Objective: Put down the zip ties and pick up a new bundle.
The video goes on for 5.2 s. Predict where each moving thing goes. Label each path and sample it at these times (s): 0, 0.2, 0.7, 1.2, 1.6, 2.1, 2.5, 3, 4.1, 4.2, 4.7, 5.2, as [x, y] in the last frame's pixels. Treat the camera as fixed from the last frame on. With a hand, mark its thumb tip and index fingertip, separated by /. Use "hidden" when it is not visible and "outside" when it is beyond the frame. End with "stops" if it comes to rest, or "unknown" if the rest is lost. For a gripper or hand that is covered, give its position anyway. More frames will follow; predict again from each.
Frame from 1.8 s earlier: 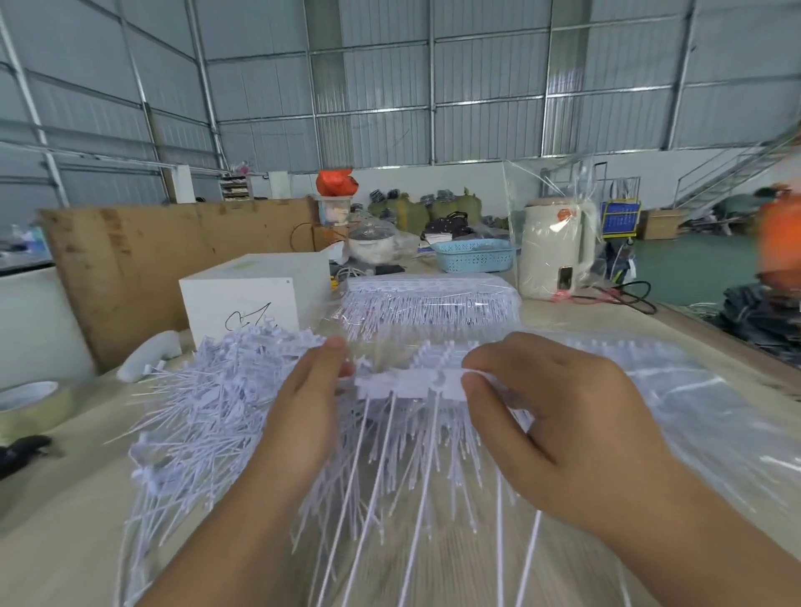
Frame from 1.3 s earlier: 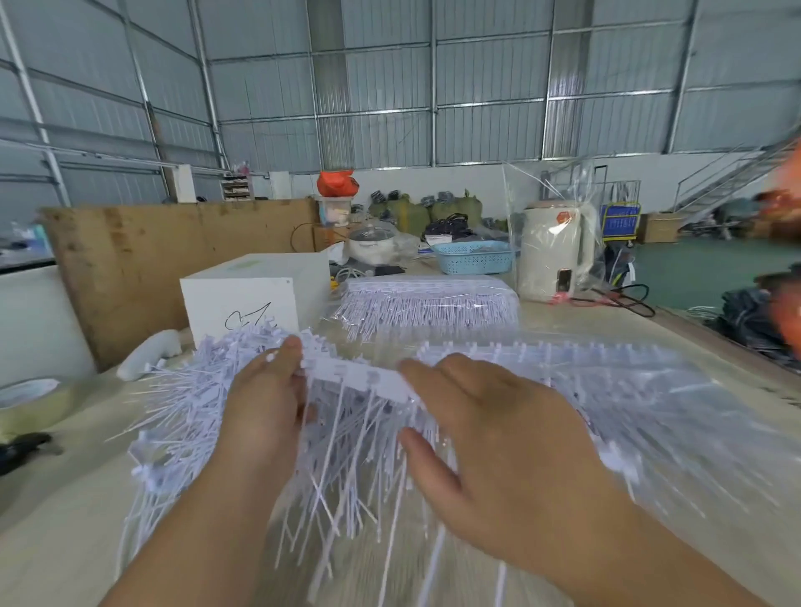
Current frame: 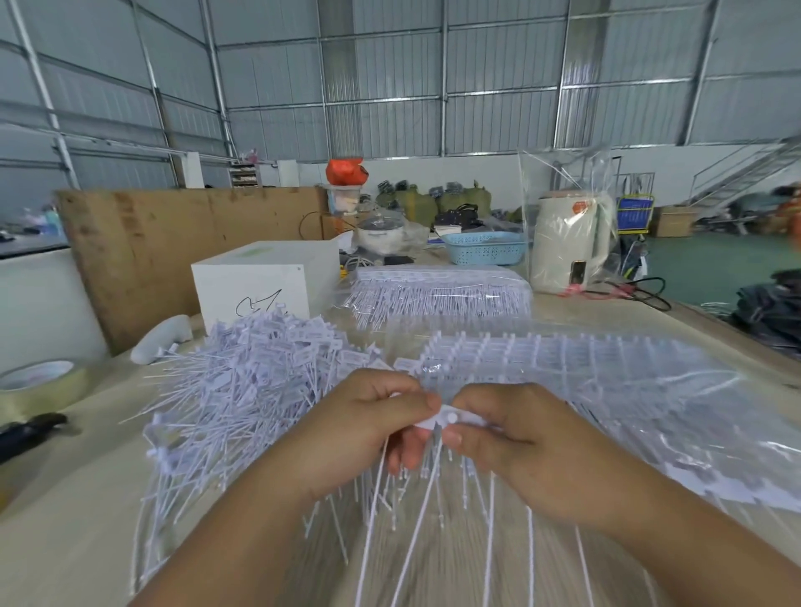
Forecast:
white zip tie bundle: [451, 432] [449, 407] [473, 389] [451, 426] [457, 449] [454, 440] [443, 414] [451, 409] [442, 459] [440, 460] [444, 445] [446, 454]
left hand: [441, 395]/[433, 436] [442, 368]/[439, 406] [385, 348]/[389, 373] [445, 417]/[464, 412] [465, 424]/[473, 432] [457, 457]/[454, 444] [455, 410]/[425, 411] [467, 379]/[417, 397] [432, 458]/[463, 457] [434, 466]/[463, 462] [440, 435]/[465, 436] [442, 474]/[495, 451]
right hand: [441, 426]/[449, 446] [446, 392]/[448, 418] [483, 346]/[509, 394] [439, 427]/[478, 418] [442, 429]/[480, 419] [456, 428]/[504, 457] [449, 392]/[477, 425] [461, 366]/[489, 409] [427, 466]/[419, 392] [423, 468]/[417, 388] [435, 445]/[429, 381] [442, 449]/[434, 373]

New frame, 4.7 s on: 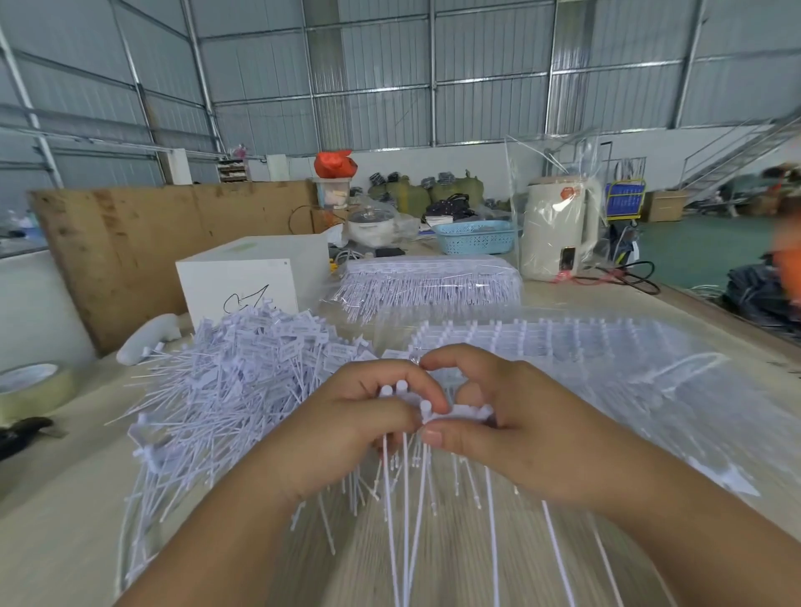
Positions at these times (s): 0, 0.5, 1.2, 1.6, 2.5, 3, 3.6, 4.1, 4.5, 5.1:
white zip tie bundle: [425, 432] [427, 440] [426, 390] [384, 392] [425, 421] [421, 436] [423, 401] [393, 395] [419, 408] [431, 424]
left hand: [422, 423]/[446, 422] [423, 461]/[475, 436] [430, 348]/[422, 355] [354, 312]/[354, 322] [422, 433]/[456, 416] [419, 459]/[459, 439] [440, 422]/[398, 405] [420, 367]/[358, 366] [444, 439]/[466, 384] [442, 414]/[466, 396]
right hand: [416, 432]/[411, 369] [423, 435]/[414, 361] [445, 347]/[476, 387] [519, 285]/[534, 345] [423, 437]/[423, 369] [418, 472]/[408, 348] [443, 390]/[478, 417] [484, 310]/[504, 353] [441, 388]/[442, 355] [443, 395]/[437, 359]

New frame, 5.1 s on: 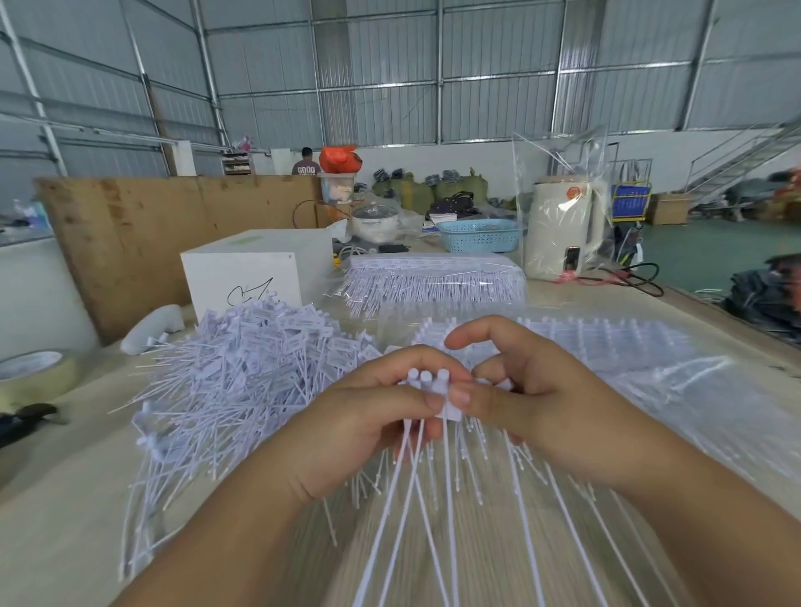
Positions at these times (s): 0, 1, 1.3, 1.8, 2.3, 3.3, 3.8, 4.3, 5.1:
white zip tie bundle: [436, 419] [418, 397] [395, 395] [424, 410] [430, 418] [423, 410] [417, 418] [411, 397] [423, 405]
left hand: [447, 409]/[471, 392] [445, 425]/[421, 403] [419, 344]/[379, 362] [456, 439]/[476, 407] [439, 414]/[461, 400] [452, 415]/[473, 387] [438, 443]/[461, 425] [432, 362]/[431, 354] [455, 427]/[466, 395]
right hand: [448, 390]/[442, 354] [446, 401]/[480, 431] [484, 313]/[526, 365] [444, 410]/[431, 356] [443, 407]/[486, 431] [422, 436]/[427, 318] [426, 447]/[427, 408] [451, 361]/[478, 393] [436, 418]/[428, 358]

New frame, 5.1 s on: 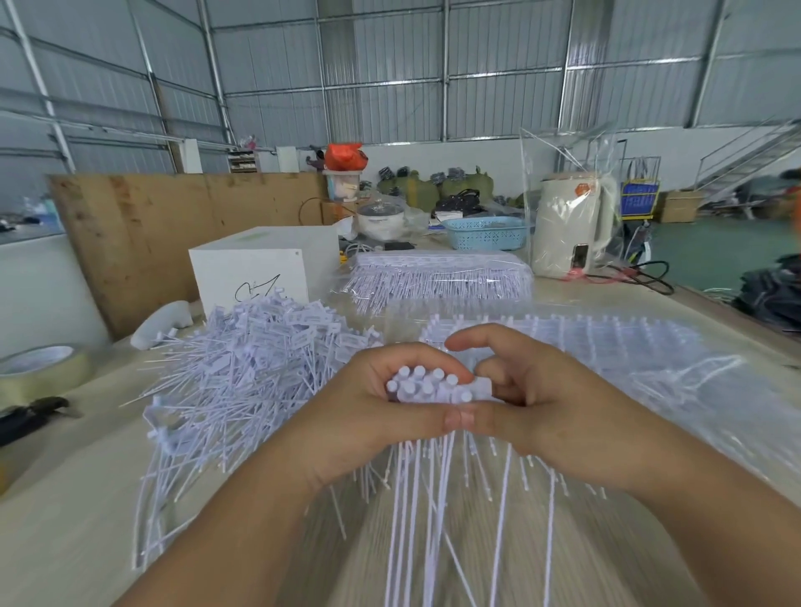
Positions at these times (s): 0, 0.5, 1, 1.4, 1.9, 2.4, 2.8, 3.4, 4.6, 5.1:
white zip tie bundle: [433, 400] [439, 403] [446, 416] [431, 410] [445, 423] [422, 402] [423, 395] [381, 392] [449, 416] [425, 414]
left hand: [466, 422]/[477, 391] [476, 426]/[483, 389] [472, 446]/[504, 399] [448, 439]/[472, 404] [454, 441]/[490, 396] [456, 383]/[448, 360] [434, 351]/[438, 347] [362, 321]/[367, 323] [481, 413]/[474, 384] [460, 398]/[450, 381]
right hand: [447, 413]/[438, 353] [444, 429]/[454, 374] [450, 452]/[446, 355] [456, 425]/[484, 413] [444, 474]/[454, 405] [454, 389]/[492, 408] [449, 373]/[485, 401] [478, 316]/[501, 367] [446, 410]/[452, 339] [449, 408]/[447, 367]

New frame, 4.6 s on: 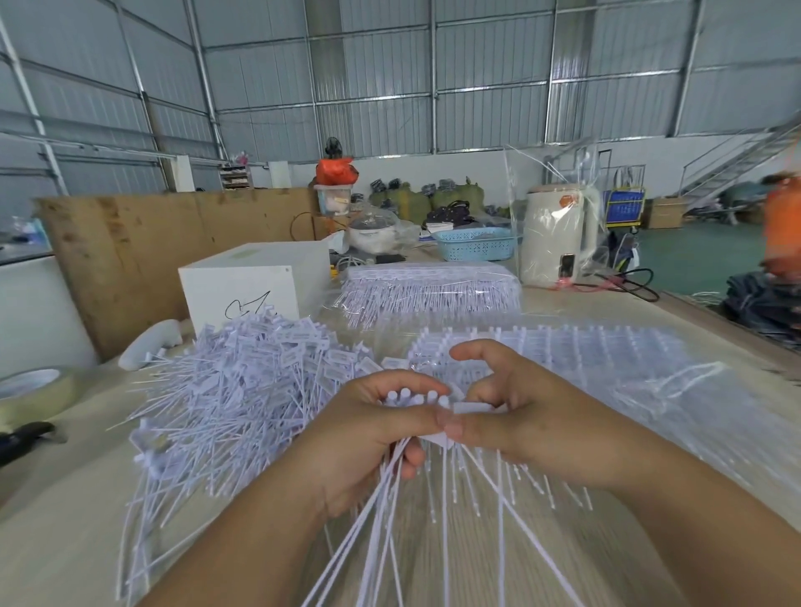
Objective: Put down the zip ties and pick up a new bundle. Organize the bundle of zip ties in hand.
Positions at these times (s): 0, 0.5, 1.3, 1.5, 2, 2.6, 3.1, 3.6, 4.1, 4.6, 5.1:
white zip tie bundle: [432, 432] [410, 430] [405, 416] [400, 417] [401, 421] [417, 422] [432, 413] [440, 409] [483, 390] [385, 343] [292, 352]
left hand: [463, 428]/[457, 399] [444, 413]/[434, 397] [412, 363]/[405, 362] [396, 359]/[389, 360] [433, 378]/[419, 375] [414, 339]/[439, 363] [418, 347]/[459, 373] [436, 350]/[432, 335] [516, 476]/[533, 473] [391, 384]/[404, 374] [331, 386]/[303, 350]
right hand: [428, 427]/[435, 355] [433, 423]/[431, 383] [425, 366]/[465, 405] [469, 325]/[491, 372] [417, 388]/[443, 397] [410, 389]/[400, 377] [399, 438]/[400, 380] [407, 424]/[420, 365] [461, 360]/[490, 326] [445, 372]/[468, 337] [446, 422]/[449, 437]

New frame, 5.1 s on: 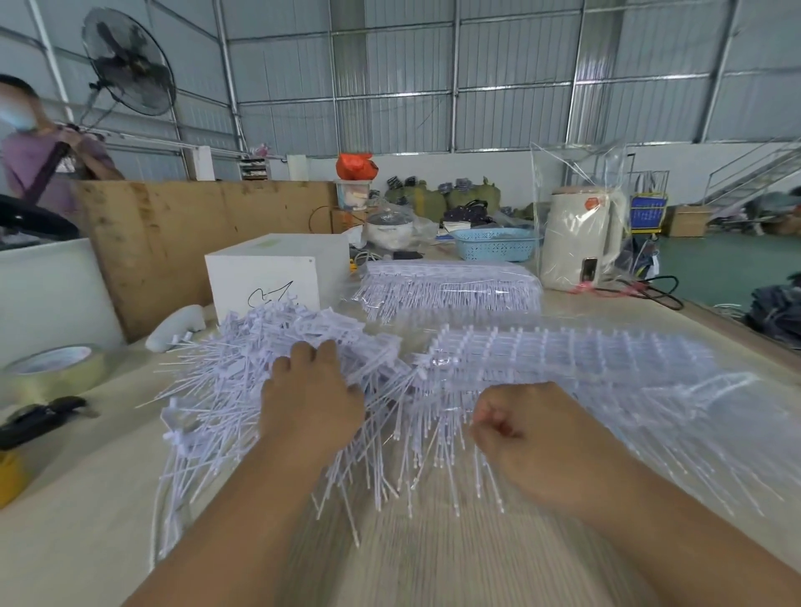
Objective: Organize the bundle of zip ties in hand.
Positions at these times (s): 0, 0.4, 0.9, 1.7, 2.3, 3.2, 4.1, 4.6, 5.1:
white zip tie strip: hidden hidden hidden [470, 449] [477, 448] [474, 443] [468, 441] [466, 436] [463, 424]
left hand: [356, 377]/[329, 340] [368, 373]/[351, 336] [397, 393]/[395, 358] [456, 437]/[450, 441] [457, 425]/[475, 420] [458, 379]/[480, 390] [439, 402]/[451, 382] [427, 419]/[444, 386] [435, 392]/[451, 383]
right hand: [473, 417]/[476, 432] [458, 460]/[464, 444] [467, 465]/[478, 463] [473, 423]/[477, 404] [480, 411]/[476, 424] [491, 420]/[479, 402] [489, 392]/[490, 396] [478, 380]/[486, 393] [477, 397]/[476, 400]

